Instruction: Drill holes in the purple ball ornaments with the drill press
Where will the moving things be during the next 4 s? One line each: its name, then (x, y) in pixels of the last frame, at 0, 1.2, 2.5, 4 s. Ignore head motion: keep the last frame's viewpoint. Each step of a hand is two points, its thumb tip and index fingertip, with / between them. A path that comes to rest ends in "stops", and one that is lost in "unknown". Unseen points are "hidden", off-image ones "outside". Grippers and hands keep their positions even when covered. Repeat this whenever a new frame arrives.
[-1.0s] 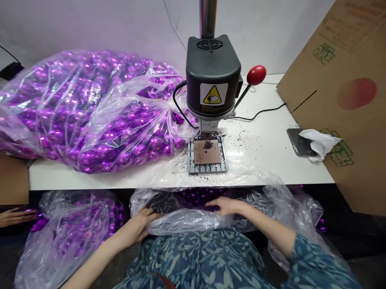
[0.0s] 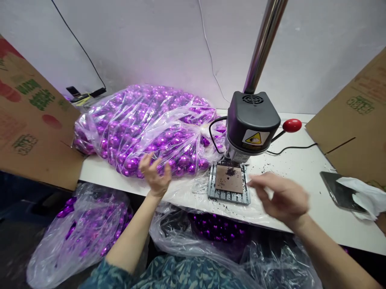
large clear bag of purple ornaments: (148, 131) (149, 121) (148, 124) (148, 124)
left hand: (168, 162)/(162, 157) (138, 106)/(141, 110) (139, 118)/(136, 120) (190, 157)/(202, 150)
right hand: (253, 183)/(248, 177) (179, 154)/(180, 146) (183, 149)/(183, 140) (190, 162)/(196, 156)

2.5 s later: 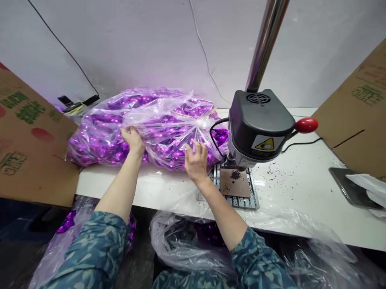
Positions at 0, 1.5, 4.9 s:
large clear bag of purple ornaments: (145, 130) (144, 131) (150, 137)
left hand: (134, 125)/(131, 127) (192, 161)/(203, 153) (191, 176)/(190, 165)
right hand: (184, 155)/(183, 145) (192, 167)/(197, 160) unknown

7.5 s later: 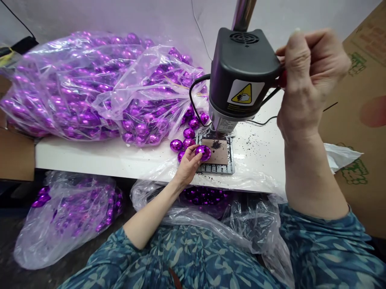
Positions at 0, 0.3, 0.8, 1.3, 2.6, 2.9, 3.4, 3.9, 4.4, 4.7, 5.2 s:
drill press lever with red knob: (289, 74) (290, 76) (289, 71) (291, 75) (270, 149) (268, 152) (292, 91) (293, 85) (292, 88) (289, 90) (290, 91)
purple ball ornament: (203, 153) (205, 147) (212, 145) (215, 148) (216, 148) (215, 148) (212, 157) hidden hidden hidden hidden
purple ball ornament: (182, 157) (182, 157) (182, 157) (182, 157) (182, 157) (182, 157) (182, 157) (185, 156) (205, 150) (210, 147) (216, 149)
left hand: (202, 153)/(199, 146) (206, 148)/(200, 142) (215, 148)/(209, 141) (218, 155)/(214, 143) (218, 154)/(214, 143) (218, 155)/(214, 143) (220, 163)/(212, 154) (186, 162)/(186, 152) (205, 154)/(202, 144) (210, 152)/(206, 139) (216, 155)/(214, 142)
right hand: (292, 34)/(282, 59) (299, 19)/(289, 53) (293, 20)/(282, 56) (291, 23)/(288, 60) (265, 143)/(264, 156) (263, 143)/(262, 157) (301, 40)/(288, 87) (311, 29)/(291, 87) (309, 43)/(290, 89) (316, 37)/(287, 87) (314, 46)/(286, 85)

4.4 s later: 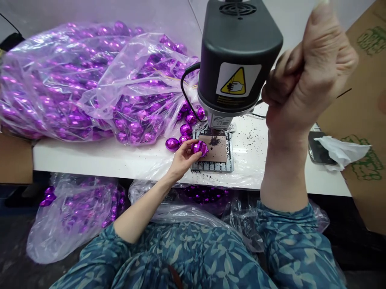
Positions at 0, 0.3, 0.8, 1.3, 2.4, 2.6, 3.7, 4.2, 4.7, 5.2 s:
drill press lever with red knob: (299, 74) (298, 76) (298, 76) (295, 99) (265, 149) (281, 134) (299, 67) (299, 72) stops
purple ball ornament: (200, 149) (206, 144) (212, 146) (213, 146) (214, 146) (214, 145) hidden hidden hidden hidden
purple ball ornament: (185, 140) (185, 140) (185, 140) (185, 140) (185, 140) (185, 140) (186, 141) (203, 148) (207, 146) (214, 146)
left hand: (201, 152)/(198, 142) (208, 149)/(203, 136) (214, 153)/(212, 138) (216, 153)/(213, 138) (217, 152)/(212, 138) (218, 152)/(213, 138) (188, 149)/(190, 138) (205, 154)/(203, 138) (209, 152)/(207, 137) (217, 153)/(212, 139)
right hand: (324, 4)/(296, 72) outside/(293, 70) (334, 0)/(291, 67) (339, 38)/(279, 103) (255, 146)/(259, 157) (280, 114)/(273, 142) outside/(296, 64) outside/(295, 66) unknown

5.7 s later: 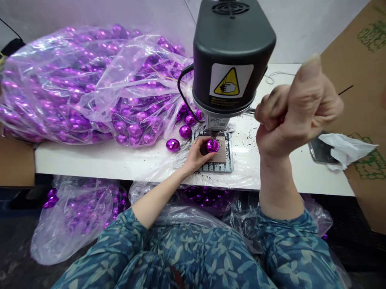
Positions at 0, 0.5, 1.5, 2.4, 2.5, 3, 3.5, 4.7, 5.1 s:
drill press lever with red knob: (289, 108) (276, 140) (295, 85) (296, 87) (295, 88) (296, 92) (295, 95) (271, 146) (297, 76)
purple ball ornament: (212, 146) (213, 146) (211, 174) hidden hidden hidden hidden hidden hidden
purple ball ornament: (185, 132) (185, 132) (185, 132) (195, 138) (201, 140) (207, 143) (212, 146) (212, 145) (209, 154)
left hand: (216, 153)/(211, 139) (216, 153)/(211, 140) (220, 182)/(209, 167) (198, 143)/(195, 129) (201, 145)/(200, 132) (209, 145)/(206, 137) (215, 153)/(211, 139) (215, 153)/(210, 140) (215, 162)/(212, 150)
right hand: (310, 65)/(272, 119) (283, 125)/(267, 146) (312, 10)/(285, 87) unknown

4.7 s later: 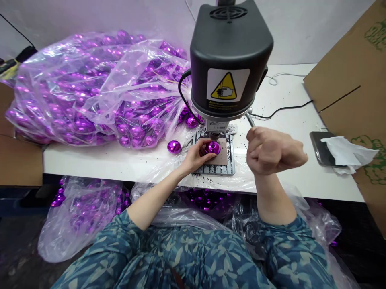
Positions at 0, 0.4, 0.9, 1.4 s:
drill press lever with red knob: (270, 150) (293, 81) stops
purple ball ornament: (213, 148) (208, 156) hidden hidden
purple ball ornament: (174, 147) (174, 147) (174, 147) (197, 149)
left hand: (215, 155)/(211, 143) (215, 164)/(212, 152) (178, 153)/(177, 143) (198, 154)/(200, 145)

